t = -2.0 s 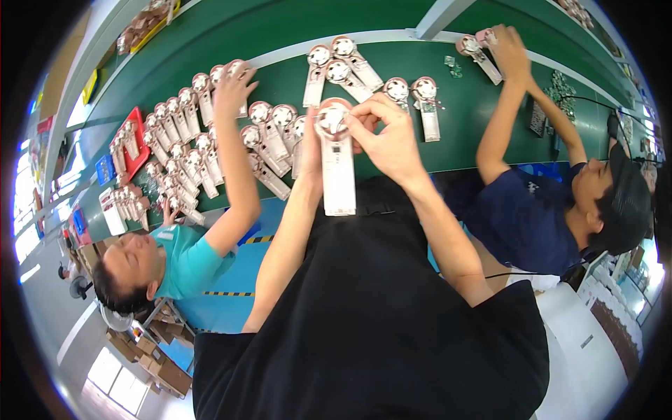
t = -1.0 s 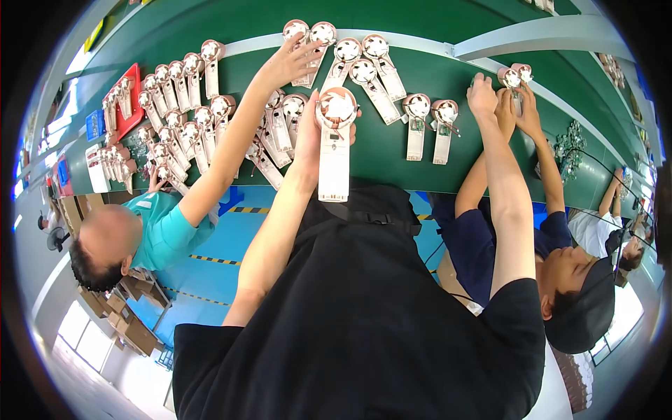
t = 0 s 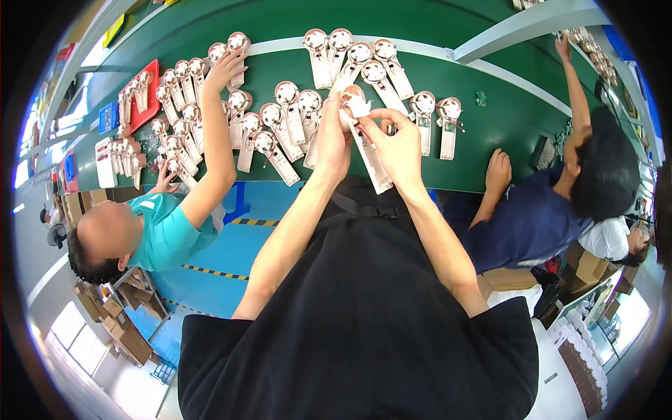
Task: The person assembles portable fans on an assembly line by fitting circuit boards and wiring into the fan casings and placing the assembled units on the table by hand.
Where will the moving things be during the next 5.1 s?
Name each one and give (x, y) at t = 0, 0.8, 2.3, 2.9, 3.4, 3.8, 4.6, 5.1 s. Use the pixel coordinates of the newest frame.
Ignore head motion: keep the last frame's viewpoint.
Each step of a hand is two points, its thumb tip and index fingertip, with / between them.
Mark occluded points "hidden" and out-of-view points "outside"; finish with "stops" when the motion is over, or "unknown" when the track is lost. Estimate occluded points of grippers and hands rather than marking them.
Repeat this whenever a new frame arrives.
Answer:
pale pink handheld fan casing: (363, 136) (357, 142) (339, 148) (339, 149) (345, 158) (343, 156) (343, 157) (352, 158)
small green circuit board: (390, 128) (386, 140) (350, 158) (349, 165) (342, 159) (341, 157) (342, 159) (349, 156)
left hand: (330, 94)/(348, 94) (323, 99)/(347, 97) (310, 88)/(343, 95) (312, 86)/(349, 99) (320, 89)/(358, 93) (318, 87)/(353, 90) (313, 86)/(347, 85) (332, 84)/(370, 89)
right hand: (363, 120)/(368, 119) (365, 133)/(366, 134) (360, 163)/(358, 143) (360, 177)/(354, 153) (353, 174)/(355, 156) (355, 172)/(355, 157) (359, 173)/(349, 157) (366, 169)/(360, 153)

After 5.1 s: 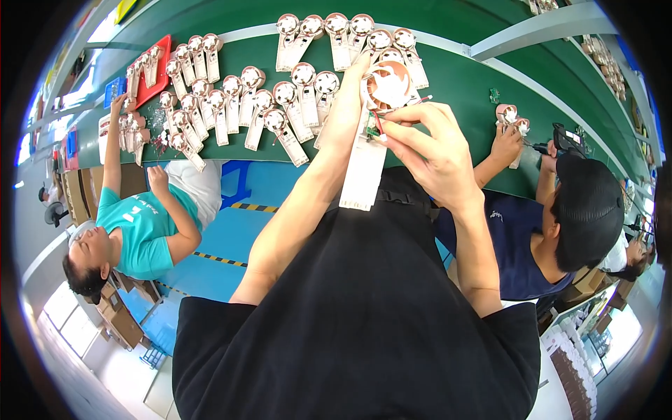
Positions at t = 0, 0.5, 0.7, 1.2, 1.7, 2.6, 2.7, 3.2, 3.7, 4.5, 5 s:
pale pink handheld fan casing: (373, 132) (372, 132) (371, 132) (381, 132) (394, 114) (441, 124) (443, 123) (449, 110) stops
pale pink handheld fan casing: (402, 73) (402, 73) (402, 73) (402, 73) (402, 73) (402, 73) (402, 73) (402, 73) (400, 62) (400, 88) (406, 55)
small green circuit board: (373, 127) (372, 130) (371, 129) (382, 128) (392, 114) (438, 128) (442, 129) (449, 116) stops
left hand: (359, 57)/(395, 67) (350, 59)/(387, 66) (354, 59)/(390, 67) (363, 60)/(392, 65) (358, 56)/(400, 70) (431, 112)/(430, 129) (431, 114)/(427, 128) (405, 113)/(402, 122) (379, 103)/(382, 112) (374, 77)/(387, 90) (371, 64)/(396, 72)
right hand: (388, 143)/(384, 125) (391, 149)/(381, 134) (388, 150)/(380, 131) (395, 152)/(389, 131) (395, 153)/(412, 127) (424, 147)/(435, 148) (428, 147)/(440, 148) (447, 127)/(470, 123) (402, 109)/(416, 101) (399, 117)/(408, 126) (485, 98)/(490, 90)

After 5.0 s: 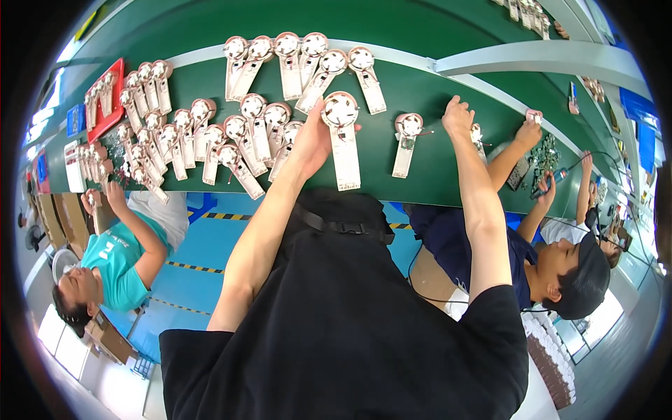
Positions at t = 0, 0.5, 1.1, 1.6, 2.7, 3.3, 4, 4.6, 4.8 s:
pale pink handheld fan casing: (343, 139) (320, 150) (326, 179) (329, 185) (333, 208) (335, 214) (342, 192) (381, 164) (406, 161)
small green circuit board: hidden (426, 88) (346, 188) (337, 207) (335, 216) (334, 214) (345, 180) (381, 159) (407, 159)
left hand: (320, 98)/(349, 103) (300, 96)/(338, 99) (302, 112)/(345, 127) (298, 121)/(348, 129) (323, 134)/(362, 147) (317, 135)/(365, 147) (316, 115)/(368, 126) (364, 110)/(387, 117) (393, 123)/(404, 131)
right hand: (449, 111)/(455, 102) (422, 84)/(424, 85) (354, 188)/(352, 173) (334, 214)/(349, 209) (349, 228)/(347, 223) (346, 228)/(347, 223) (363, 211)/(367, 195) (367, 195)/(387, 178) (391, 184)/(408, 174)

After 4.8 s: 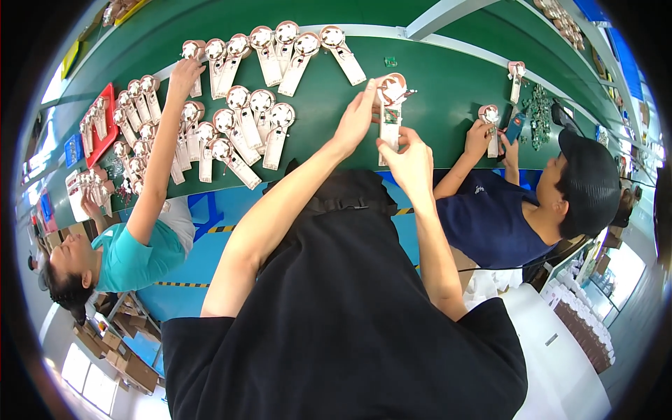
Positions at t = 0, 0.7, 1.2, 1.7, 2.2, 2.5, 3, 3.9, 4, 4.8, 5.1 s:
pale pink handheld fan casing: (391, 117) (422, 119) (419, 108) stops
pale pink handheld fan casing: (342, 54) (342, 54) (342, 54) (343, 46) (332, 72) (316, 97) (295, 85) (282, 98) (279, 97) (284, 116) (281, 114)
small green circuit board: (392, 117) (410, 113) (421, 111) stops
left hand: (370, 83)/(385, 93) (432, 116)/(423, 125) (335, 46)/(334, 19) (329, 54)/(340, 32) (324, 58)/(327, 57) (309, 72)/(331, 83) (283, 56)/(315, 57) (257, 71)/(312, 62) (254, 73)/(309, 61) (245, 95)/(300, 76) (243, 96)/(296, 72)
right hand: (381, 142)/(396, 132) (417, 139)/(427, 138) (426, 123)/(445, 115) (347, 70)/(358, 55) (334, 92)/(344, 88) (359, 72)/(359, 74) (332, 92)/(332, 85) (310, 112)/(311, 106) (308, 114)/(310, 109) (306, 126)/(307, 114) (302, 129)/(300, 112)

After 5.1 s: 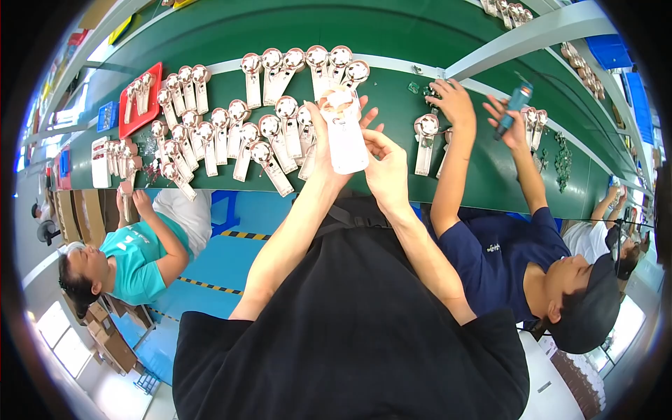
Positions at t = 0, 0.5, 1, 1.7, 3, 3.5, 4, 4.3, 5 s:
pale pink handheld fan casing: (344, 127) (350, 133) (367, 89) (334, 167) (328, 161) (322, 147) (322, 138) (310, 143) (326, 153)
small green circuit board: hidden hidden hidden hidden hidden (419, 75) (387, 115) (382, 120) (348, 159)
left hand: (303, 105)/(353, 94) (304, 100)/(359, 93) (326, 99)/(373, 102) (318, 113)/(348, 122) (325, 123)/(354, 124) (307, 106)/(343, 110) (304, 98)/(339, 100) (291, 102)/(326, 101) (300, 95)/(338, 103)
right hand: (352, 147)/(352, 132) (353, 148)/(349, 136) (367, 124)/(369, 119) (367, 161)/(364, 148) (359, 122)/(363, 118) (415, 75)/(423, 73) (378, 108)/(395, 115) (384, 122)/(391, 112) (349, 175)/(354, 150)

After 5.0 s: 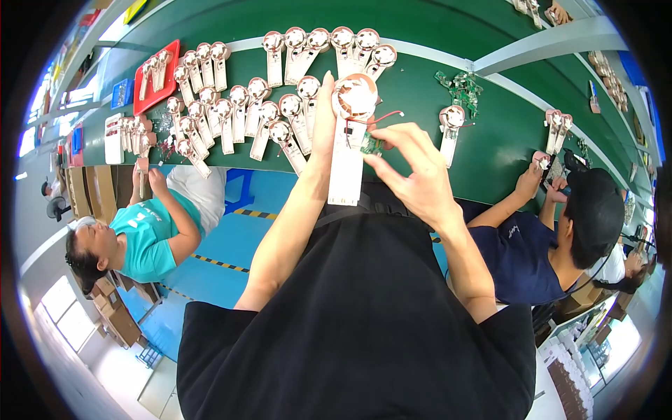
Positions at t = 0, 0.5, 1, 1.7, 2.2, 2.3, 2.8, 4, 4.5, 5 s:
pale pink handheld fan casing: (350, 138) (358, 155) (362, 165) (359, 166) (360, 165) (360, 164) (364, 164) stops
small green circuit board: (373, 145) (367, 176) (364, 166) (362, 169) (361, 166) (362, 166) (365, 166) (365, 161) stops
left hand: (324, 76)/(364, 86) (339, 80)/(375, 82) (341, 88)/(381, 90) (329, 84)/(382, 97) (343, 86)/(384, 92) (343, 87)/(383, 91) (337, 84)/(386, 87) (342, 82)/(391, 89) (334, 82)/(389, 94) (339, 85)/(390, 95)
right hand: (372, 162)/(380, 136) (374, 192)/(370, 166) (374, 181)/(378, 154) (371, 188)/(373, 161) (372, 183)/(373, 160) (373, 182)/(373, 160) (376, 184)/(375, 164) (374, 179)/(372, 163) (374, 180)/(375, 156) (373, 180)/(374, 163)

